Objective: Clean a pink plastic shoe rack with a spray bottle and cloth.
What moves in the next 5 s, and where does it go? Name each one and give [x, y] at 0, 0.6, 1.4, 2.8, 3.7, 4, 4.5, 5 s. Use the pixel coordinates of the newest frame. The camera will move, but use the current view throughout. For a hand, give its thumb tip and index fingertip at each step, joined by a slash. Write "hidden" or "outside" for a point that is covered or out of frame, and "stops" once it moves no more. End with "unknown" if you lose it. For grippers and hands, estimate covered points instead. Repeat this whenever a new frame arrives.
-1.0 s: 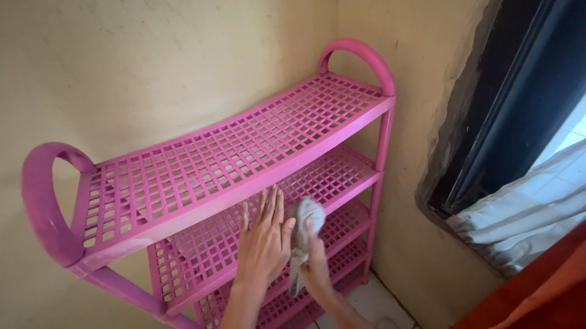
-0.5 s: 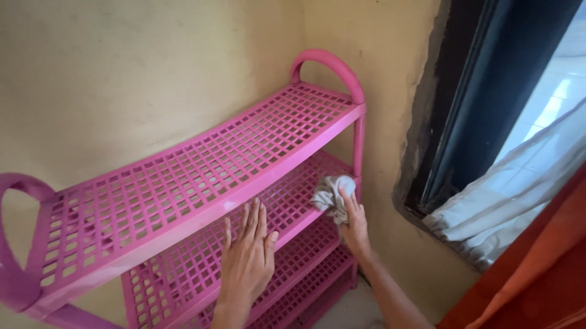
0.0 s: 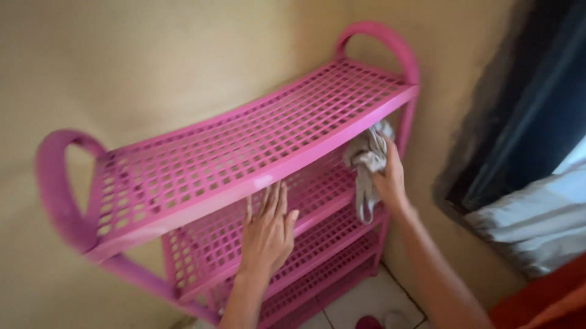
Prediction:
grey-white cleaning cloth: [368, 160] [277, 210] [371, 156] [319, 185] [284, 203] [390, 175] [344, 238] [293, 268]
left hand: [293, 211]/[279, 183] [262, 214]/[247, 192] [257, 219]/[242, 197] [251, 220]/[234, 199] [251, 218]/[236, 198] [257, 223]/[241, 201] [262, 235]/[247, 214] [262, 240]/[247, 220]
right hand: [370, 169]/[380, 139] [284, 233]/[271, 222] [369, 143]/[373, 132] [311, 193]/[318, 157] [300, 207]/[284, 208] [382, 193]/[387, 176] [327, 229]/[337, 206] [258, 271]/[267, 248]

